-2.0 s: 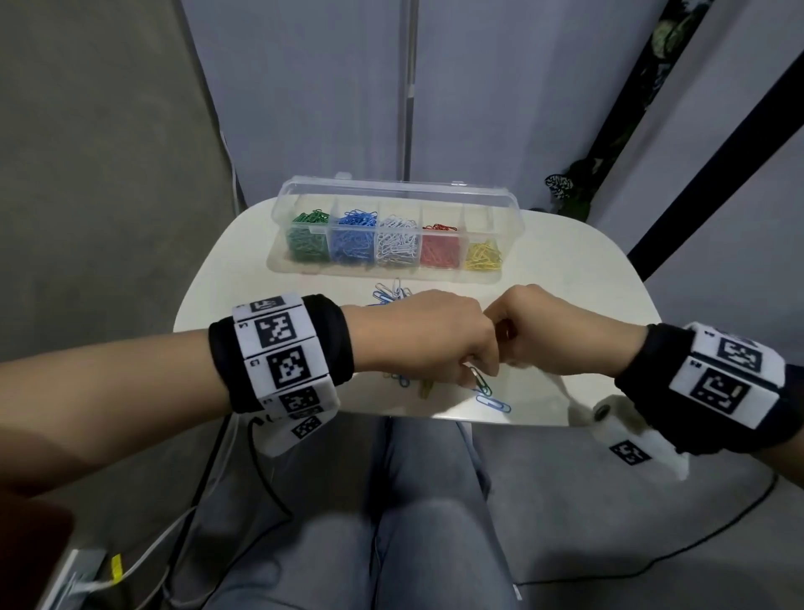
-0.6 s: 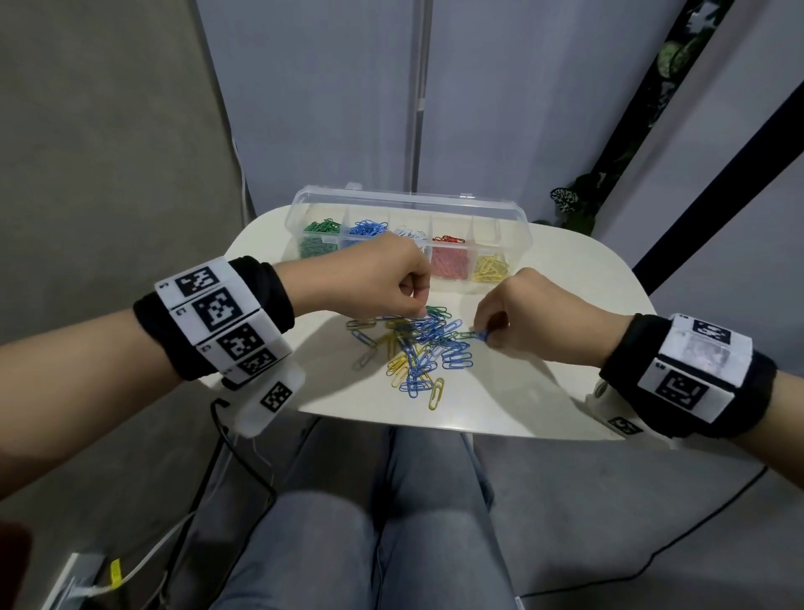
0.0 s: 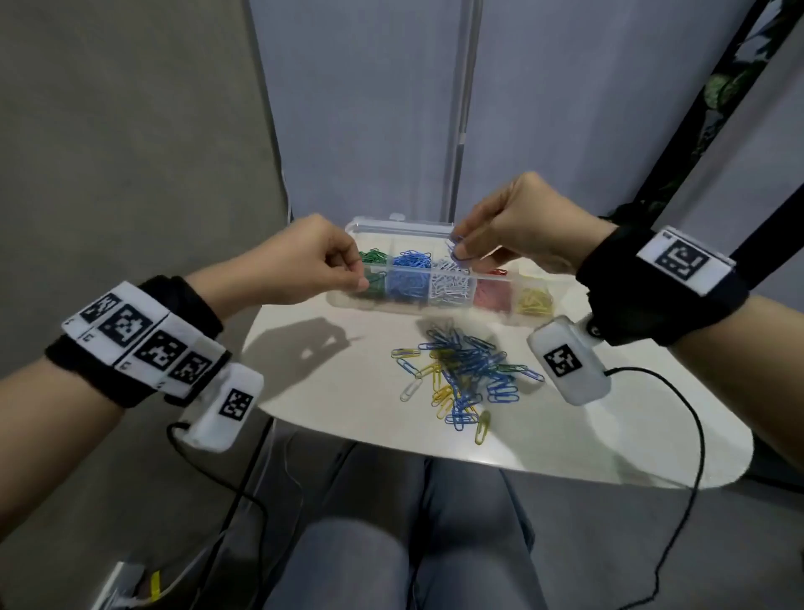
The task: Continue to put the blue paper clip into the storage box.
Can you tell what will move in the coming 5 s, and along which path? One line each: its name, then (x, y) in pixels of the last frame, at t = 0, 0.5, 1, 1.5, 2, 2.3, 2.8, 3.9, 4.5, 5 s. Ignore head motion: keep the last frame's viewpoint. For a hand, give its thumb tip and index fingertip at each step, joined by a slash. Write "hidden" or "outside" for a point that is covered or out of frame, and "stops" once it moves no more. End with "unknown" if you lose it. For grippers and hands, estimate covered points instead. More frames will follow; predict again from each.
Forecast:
blue paper clip: hidden hidden hidden hidden hidden (493, 324) (479, 333) (399, 247) hidden hidden
left hand: (368, 284)/(354, 286) (348, 282)/(337, 287) (377, 231)/(363, 228) (492, 385)/(481, 345) (487, 356)/(489, 346) (480, 335)/(477, 332) (472, 340)/(471, 339) (409, 233)/(404, 232) (353, 197)/(350, 201) (409, 351)/(415, 320)
right hand: (461, 260)/(461, 246) (423, 238)/(429, 233) (503, 301)/(501, 302) (537, 373)/(537, 375) (532, 357)/(527, 354) (533, 349)/(530, 349) (479, 326)/(480, 327) (472, 306)/(470, 296) (385, 227)/(387, 217) (450, 268)/(454, 260)

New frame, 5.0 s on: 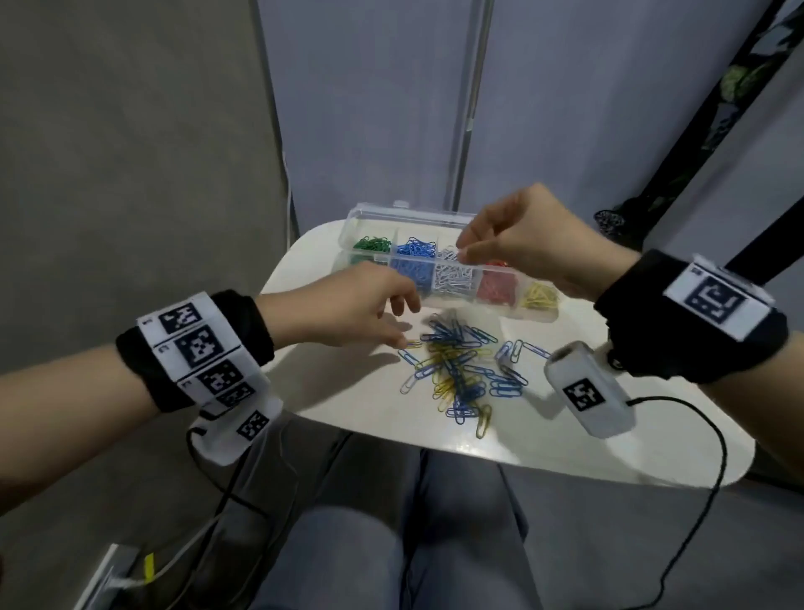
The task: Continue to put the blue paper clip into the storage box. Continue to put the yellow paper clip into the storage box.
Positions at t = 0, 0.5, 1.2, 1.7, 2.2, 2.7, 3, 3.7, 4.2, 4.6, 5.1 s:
white paper clip: (408, 384) (408, 384) (408, 384) (408, 384) (408, 384) (408, 384) (419, 370) (443, 341) (460, 321) (462, 315) hidden
left hand: (411, 343)/(418, 311) (430, 321)/(462, 316) (423, 326)/(420, 326) (423, 324)/(424, 322) (444, 303)/(425, 309) (448, 254)/(433, 269) (427, 367)/(402, 345) (406, 364)/(394, 363) (450, 323)/(452, 315) (462, 328)/(468, 321) (472, 333)/(467, 332)
right hand: (456, 259)/(460, 250) (491, 341)/(480, 317) (464, 331)/(454, 310) (482, 334)/(481, 340) (451, 303)/(439, 297) (463, 253)/(470, 245) (466, 237)/(471, 226) (474, 332)/(465, 312) (486, 364)/(491, 359) (486, 354)/(486, 359) (508, 331)/(501, 330)

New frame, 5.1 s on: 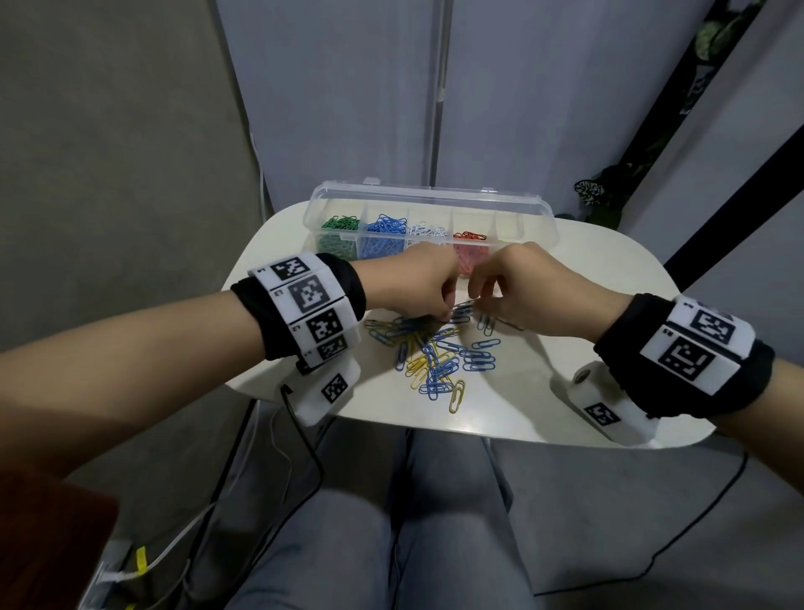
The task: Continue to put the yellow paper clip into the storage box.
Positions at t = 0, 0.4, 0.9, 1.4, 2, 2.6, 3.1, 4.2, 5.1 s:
left hand: (446, 308)/(440, 307) (436, 308)/(431, 310) (446, 290)/(433, 286) (444, 310)/(433, 304) (450, 313)/(445, 311) (415, 315)/(410, 300) (458, 337)/(464, 323) (430, 293)/(428, 292) (388, 306)/(390, 297)
right hand: (481, 304)/(474, 303) (462, 303)/(464, 292) (448, 276)/(448, 271) (450, 219)/(451, 214) (471, 313)/(469, 298) (454, 212)/(444, 207) (482, 275)/(485, 272) (466, 326)/(455, 310) (465, 321)/(438, 331)

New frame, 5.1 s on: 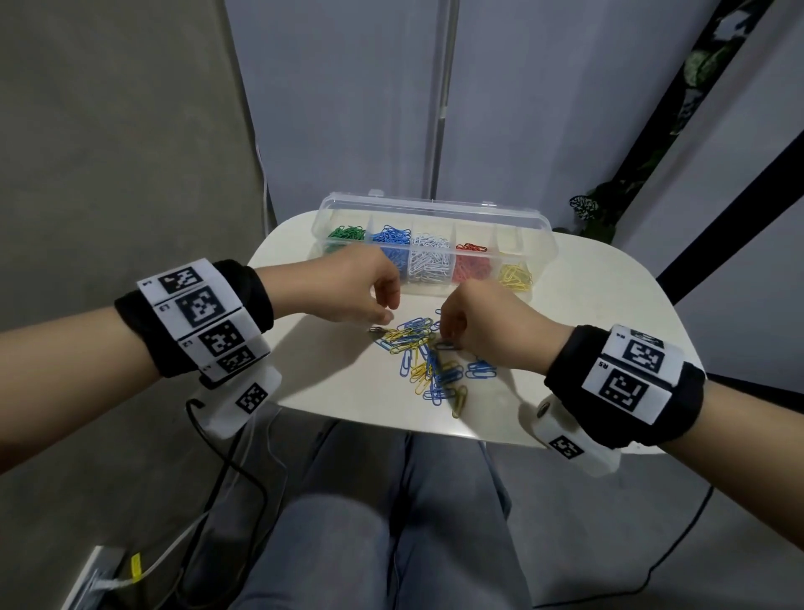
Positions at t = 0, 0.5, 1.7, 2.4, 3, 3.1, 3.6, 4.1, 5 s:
yellow paper clip: hidden hidden (390, 317) (387, 284) (526, 233) hidden hidden hidden hidden
left hand: (393, 314)/(395, 305) (397, 351)/(399, 317) (375, 318)/(376, 317) (372, 290)/(372, 272) (403, 364)/(410, 331) (402, 363)/(400, 335) (397, 339)/(384, 336) (385, 328)/(380, 333) (417, 292)/(416, 295)
right hand: (467, 329)/(442, 339) (461, 254)/(455, 254) (410, 323)/(399, 321) (402, 281)/(404, 278) (531, 236)/(536, 230) (528, 230)/(534, 224) (435, 348)/(414, 342) (432, 320)/(425, 308) (450, 281)/(447, 265)

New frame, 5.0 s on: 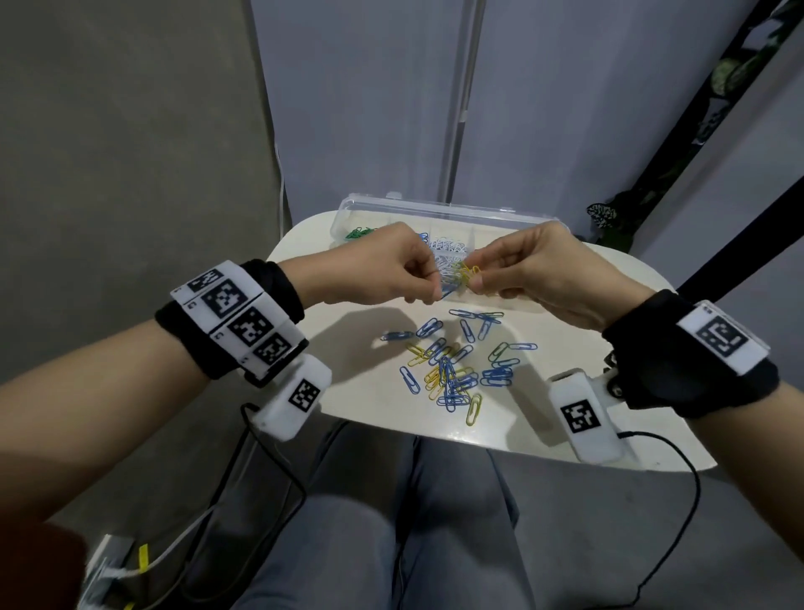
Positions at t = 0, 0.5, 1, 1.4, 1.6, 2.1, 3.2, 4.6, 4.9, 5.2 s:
small bunch of yellow paper clips: (467, 272) (518, 253) hidden hidden hidden hidden hidden hidden hidden hidden
blue paper clip: (447, 292) (477, 286) (469, 297) (469, 316) (467, 316) hidden hidden hidden hidden hidden
small bunch of blue paper clips: hidden hidden hidden hidden hidden hidden (451, 312) hidden (412, 205) hidden
left hand: (434, 297)/(432, 300) (463, 288)/(461, 298) (451, 301)/(451, 306) (457, 331)/(455, 334) (455, 336)/(448, 327) (438, 327)/(431, 320) (418, 326)/(406, 325) (397, 198)/(399, 201) (389, 292)/(382, 278) (383, 358)/(388, 316)
right hand: (468, 287)/(466, 271) (514, 269)/(515, 257) (530, 243)/(538, 233) (479, 335)/(481, 334) (484, 332)/(488, 331) (494, 313)/(471, 304) (455, 317)/(469, 323) (458, 300)/(450, 305) (411, 223)/(416, 213) (432, 208)/(441, 202)

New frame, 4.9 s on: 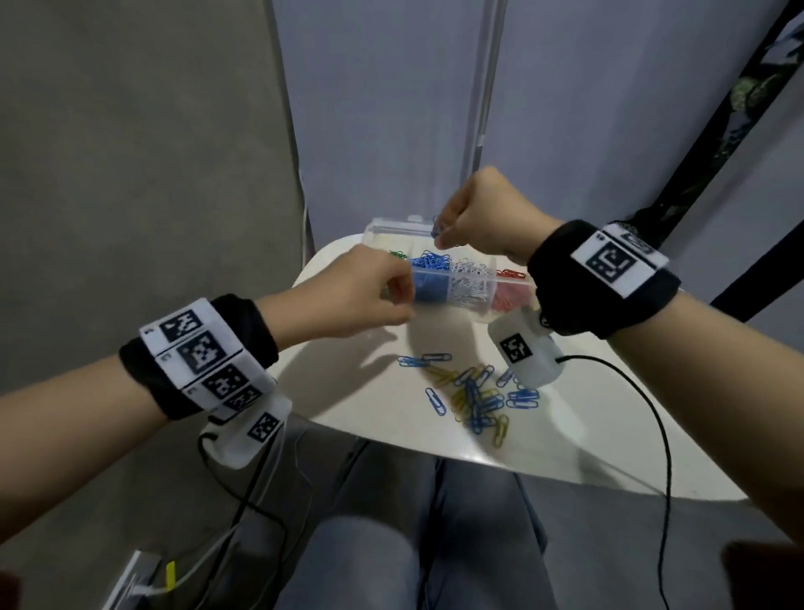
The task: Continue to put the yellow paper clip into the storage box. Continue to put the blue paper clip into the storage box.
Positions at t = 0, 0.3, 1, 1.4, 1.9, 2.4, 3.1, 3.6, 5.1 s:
blue paper clip: (437, 357) (437, 357) (437, 357) (445, 357) (440, 361) (450, 262) hidden hidden hidden
left hand: (415, 315)/(408, 301) (409, 379)/(413, 338) (416, 357)/(409, 354) (437, 357)/(442, 349) (433, 358)/(430, 353) (445, 268)/(445, 258) (437, 232)/(432, 229) (423, 330)/(423, 314) (458, 360)/(457, 360)
right hand: (435, 248)/(440, 238) (456, 233)/(464, 227) (496, 361)/(484, 346) (542, 342)/(511, 347) (549, 351)/(540, 360) (554, 350)/(547, 357) (551, 366)/(546, 371) (541, 355)/(536, 359) (530, 414)/(540, 387)

